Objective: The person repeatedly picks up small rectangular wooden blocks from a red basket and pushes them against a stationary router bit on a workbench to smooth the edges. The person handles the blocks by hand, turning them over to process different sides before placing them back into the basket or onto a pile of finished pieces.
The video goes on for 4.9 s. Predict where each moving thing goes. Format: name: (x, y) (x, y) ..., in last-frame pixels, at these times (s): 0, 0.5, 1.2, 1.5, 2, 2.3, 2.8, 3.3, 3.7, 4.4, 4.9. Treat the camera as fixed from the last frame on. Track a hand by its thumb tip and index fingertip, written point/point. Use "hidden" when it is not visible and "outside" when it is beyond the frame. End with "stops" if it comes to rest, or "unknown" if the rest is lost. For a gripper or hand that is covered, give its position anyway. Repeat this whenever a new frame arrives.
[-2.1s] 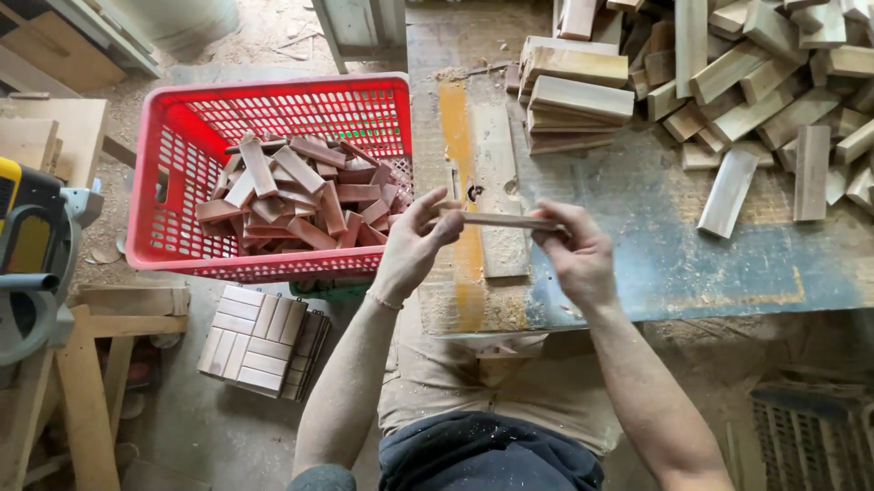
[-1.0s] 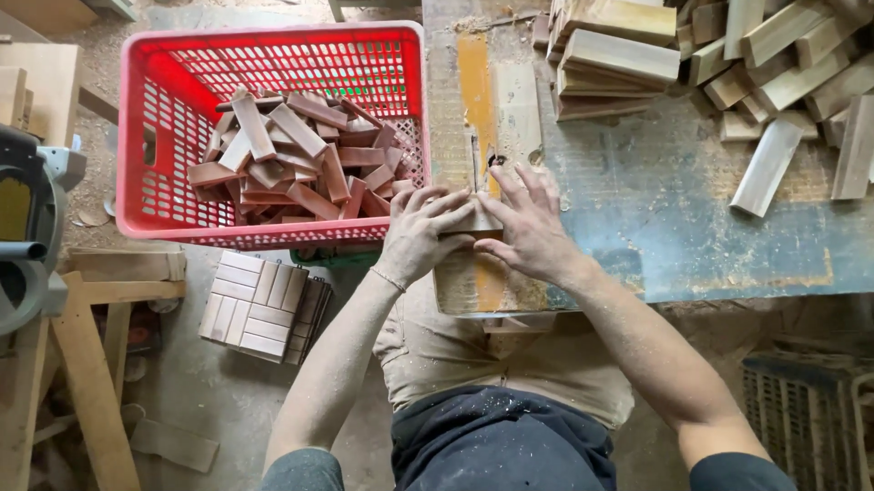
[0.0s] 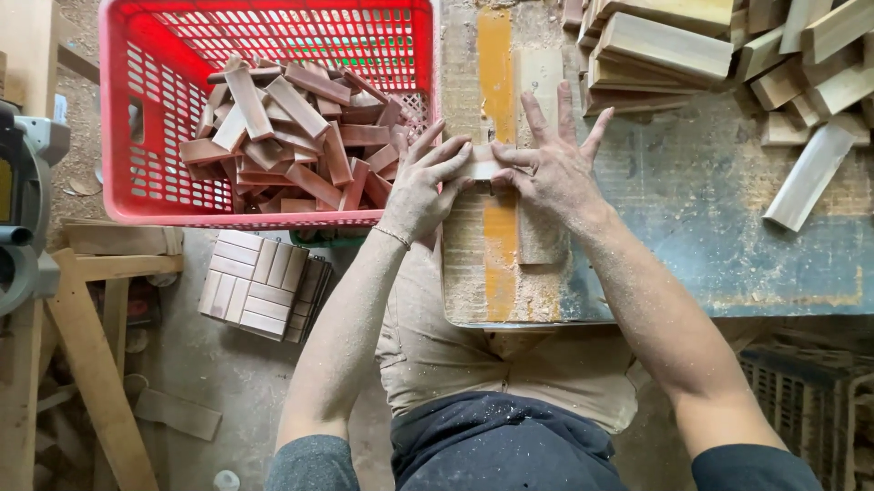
pale wooden block: (479, 162) (480, 143) (189, 104) stops
gray-brown wooden block: (666, 46) (666, 46) (665, 52) (656, 53) (604, 86) (470, 207) (460, 231) (480, 175) (486, 155) (481, 87) (332, 106)
left hand: (471, 177)/(472, 147) (471, 160)/(474, 129) (405, 84)/(371, 48) (636, 109)/(611, 34) (545, 139)/(520, 78) (430, 210)/(418, 191) (449, 237)/(426, 190) (477, 190)/(478, 164) (474, 164)/(479, 139) (466, 97)/(461, 81) (256, 129)/(267, 138)
right hand: (499, 175)/(488, 153) (497, 158)/(491, 136) (689, 78)/(731, 30) (685, 102)/(726, 53) (660, 145)/(742, 83) (526, 218)/(527, 221) (485, 261)/(491, 220) (480, 192)/(487, 156) (487, 170)/(487, 134) (489, 109)/(481, 65) (388, 106)/(392, 46)

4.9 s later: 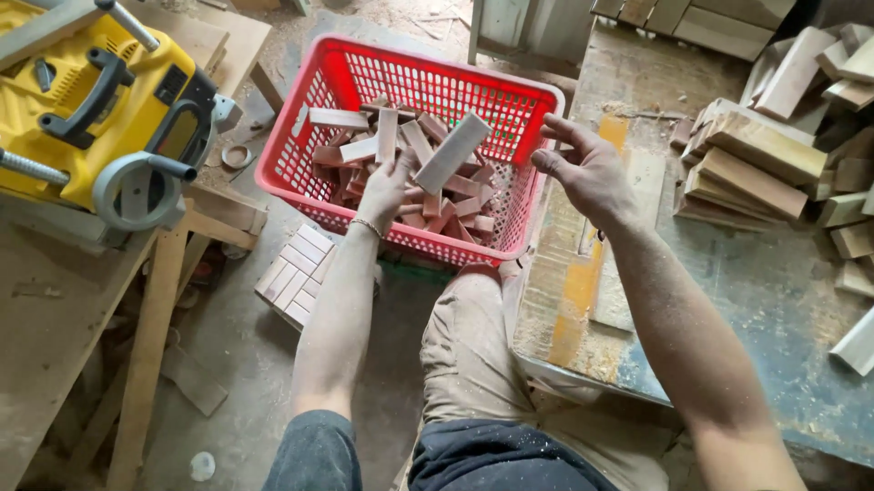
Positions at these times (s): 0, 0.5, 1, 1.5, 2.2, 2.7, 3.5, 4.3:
gray-brown wooden block: (452, 151) (484, 176) stops
reddish-brown wooden block: (752, 183) (745, 178) (753, 182) (667, 168) (561, 268) (571, 235) (574, 222) (589, 160)
left hand: (413, 146)/(407, 157) (610, 195)/(603, 166) (730, 196)/(715, 144) (676, 187)/(677, 142) (556, 303)/(571, 255) (568, 252)/(576, 223) (569, 239)/(576, 209) (584, 170)/(591, 146)
right hand: (533, 154)/(549, 116) (770, 210)/(807, 187) (776, 235)/(848, 203) (683, 234)/(712, 209) (564, 289)/(580, 258) (576, 251)/(587, 223) (580, 239)/(590, 209) (598, 169)/(607, 140)

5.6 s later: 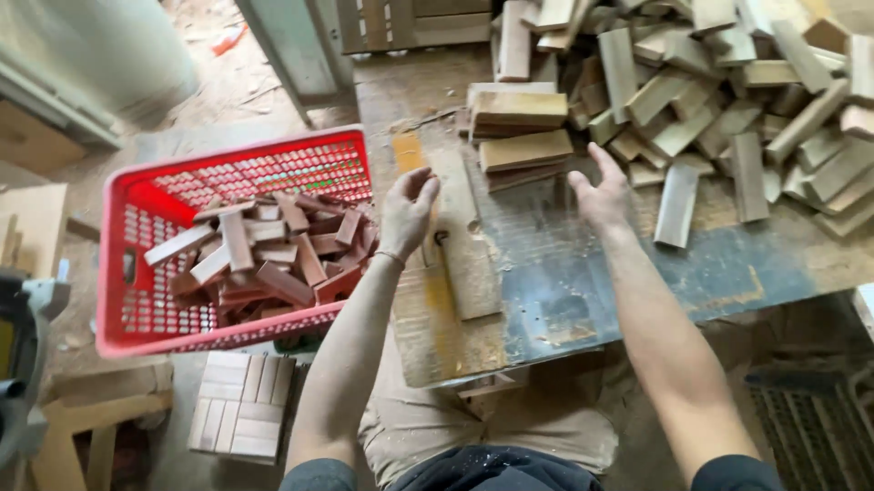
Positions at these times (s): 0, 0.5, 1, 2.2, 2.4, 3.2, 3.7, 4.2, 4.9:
yellowish wooden block: (526, 150) (519, 163) (413, 232) (431, 281) (429, 270) (428, 225) (412, 200) (323, 218) (364, 223)
left hand: (436, 182)/(429, 169) (489, 190)/(477, 149) (371, 226)/(364, 209) (427, 305)/(416, 270) (427, 291)/(417, 255) (418, 245)/(409, 210) (373, 193)/(382, 215) (200, 230)/(224, 234) (520, 197)/(482, 154)
right hand: (573, 171)/(591, 141) (557, 181)/(580, 143) (465, 234)/(458, 239) (432, 303)/(428, 265) (426, 288)/(425, 253) (417, 242)/(413, 206) (421, 187)/(402, 164) (344, 176)/(336, 142) (563, 179)/(579, 140)

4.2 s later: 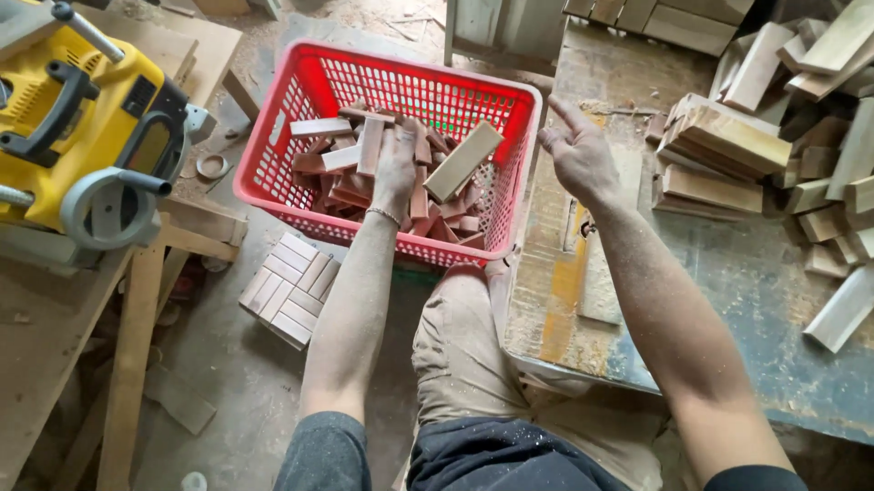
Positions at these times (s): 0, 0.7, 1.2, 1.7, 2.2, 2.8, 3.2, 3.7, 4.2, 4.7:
yellowish wooden block: (463, 161) (484, 182) (484, 182) (484, 182) (484, 182) (484, 182) (484, 182) hidden hidden hidden
tan wooden block: (712, 190) (710, 189) (666, 205) (543, 253) (553, 267) (556, 229) (561, 214) (570, 169) (575, 173) (548, 253)
left hand: (396, 123)/(407, 136) (688, 226)/(667, 168) (636, 182)/(624, 185) (499, 250)/(508, 227) (546, 280)/(552, 254) (546, 241)/(553, 218) (547, 230)/(554, 208) (562, 177)/(569, 157) (557, 177)/(560, 173) (545, 237)/(526, 213)
right hand: (542, 130)/(549, 95) (735, 229)/(774, 198) (719, 215)/(711, 217) (582, 280)/(584, 268) (550, 289)/(560, 251) (558, 245)/(564, 213) (559, 233)/(568, 201) (568, 182)/(580, 150) (588, 187)/(615, 141) (556, 284)/(572, 244)

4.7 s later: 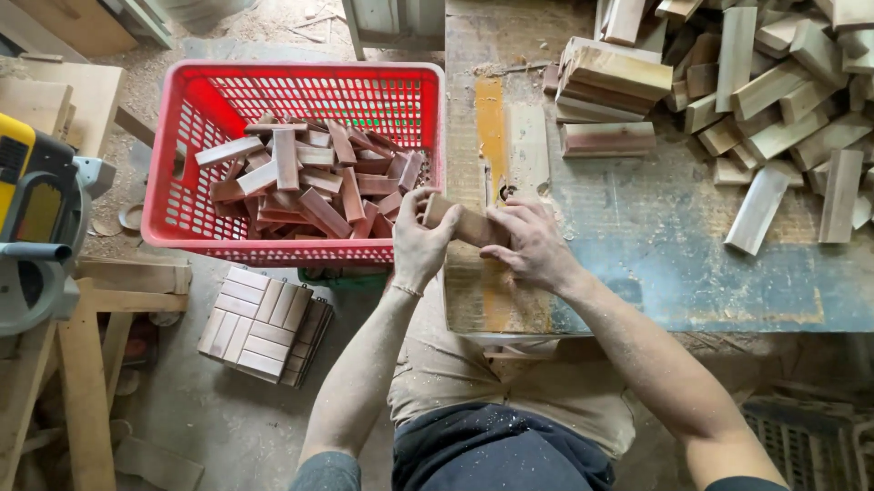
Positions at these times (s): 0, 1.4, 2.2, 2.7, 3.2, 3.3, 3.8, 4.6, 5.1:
tan wooden block: (466, 224) (476, 184) (473, 113) (450, 147) hidden hidden hidden hidden hidden
pink-streaked wooden block: (608, 138) (608, 138) (608, 138) (608, 138) (608, 138) (608, 138) (611, 135) (478, 209) (460, 229)
left hand: (457, 208)/(435, 189) (474, 202)/(476, 178) (472, 128)/(473, 105) (426, 105)/(460, 134) (331, 152)/(319, 155) (375, 153)/(368, 148) (596, 179)/(575, 127) (447, 195)/(435, 194) (442, 215)/(422, 215)
right hand: (482, 252)/(487, 210) (480, 201)/(479, 166) (477, 126)/(480, 96) (484, 111)/(475, 87) (471, 138)/(468, 98) (521, 149)/(524, 118) (636, 176)/(662, 131) (512, 195)/(515, 184) (475, 246)/(482, 212)

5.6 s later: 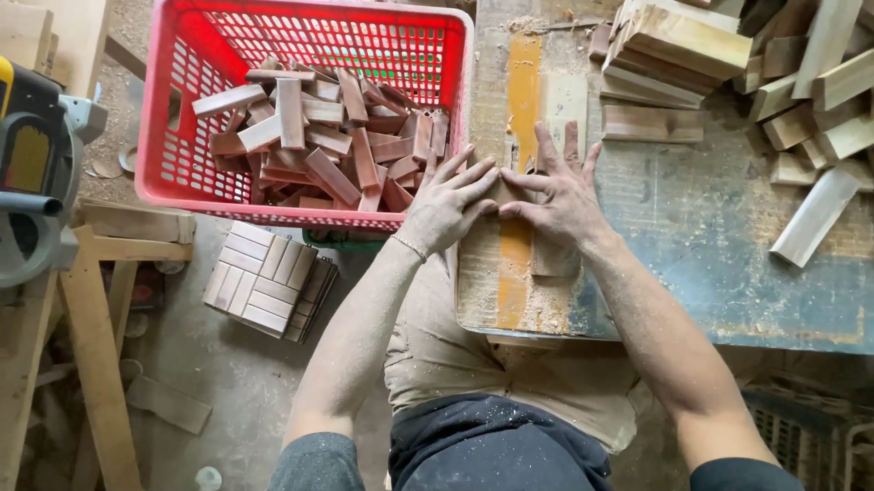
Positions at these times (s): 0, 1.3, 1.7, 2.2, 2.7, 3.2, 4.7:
pink-streaked wooden block: (500, 190) (507, 77) (529, 98) (482, 230) (505, 213) (503, 181) (508, 160)
left hand: (497, 204)/(497, 171) (507, 90)/(508, 57) (524, 104)/(519, 100) (471, 216)/(439, 197) (490, 237)/(499, 206) (490, 200)/(498, 178) (494, 179)/(505, 160)
right hand: (498, 210)/(502, 172) (505, 98)/(515, 63) (547, 144)/(577, 84) (498, 258)/(512, 205) (503, 233)/(508, 192) (506, 200)/(508, 161) (512, 184)/(509, 143)

